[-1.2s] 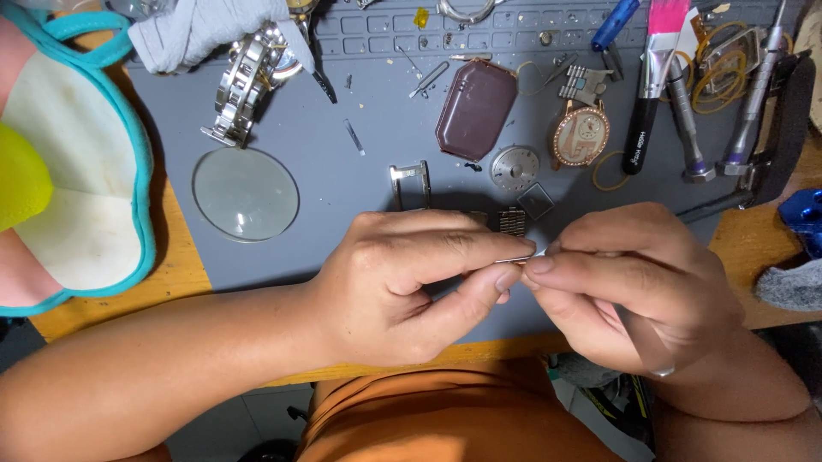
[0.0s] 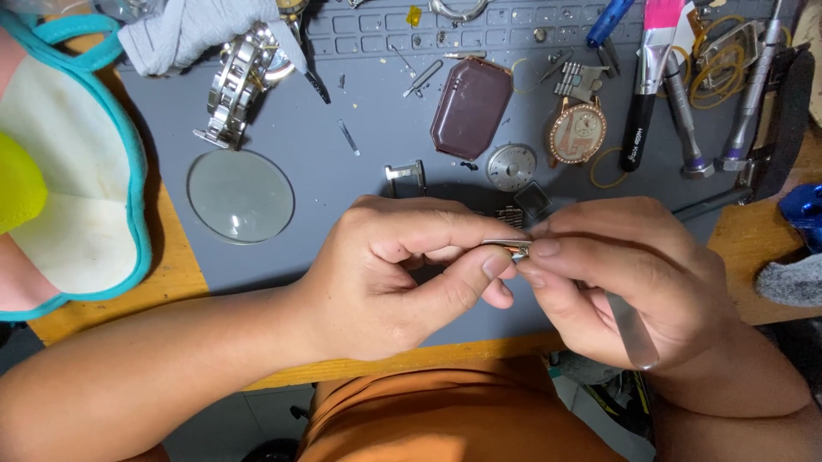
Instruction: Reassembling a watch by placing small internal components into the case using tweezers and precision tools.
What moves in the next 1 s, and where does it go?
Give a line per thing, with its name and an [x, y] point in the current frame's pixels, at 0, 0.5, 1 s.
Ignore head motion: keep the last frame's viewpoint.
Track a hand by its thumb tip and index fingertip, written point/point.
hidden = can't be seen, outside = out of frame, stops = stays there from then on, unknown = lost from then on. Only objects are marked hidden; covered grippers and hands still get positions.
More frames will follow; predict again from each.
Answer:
small watch movement with white dial: [509, 248] [525, 292] [552, 334]
metal tweezers: [623, 314] [642, 333] [652, 386]
left hand: [497, 264]/[525, 245] [511, 304]/[541, 270] [527, 333]/[559, 307]
right hand: [529, 264]/[541, 244] [539, 297]/[555, 259] [553, 340]/[568, 309]

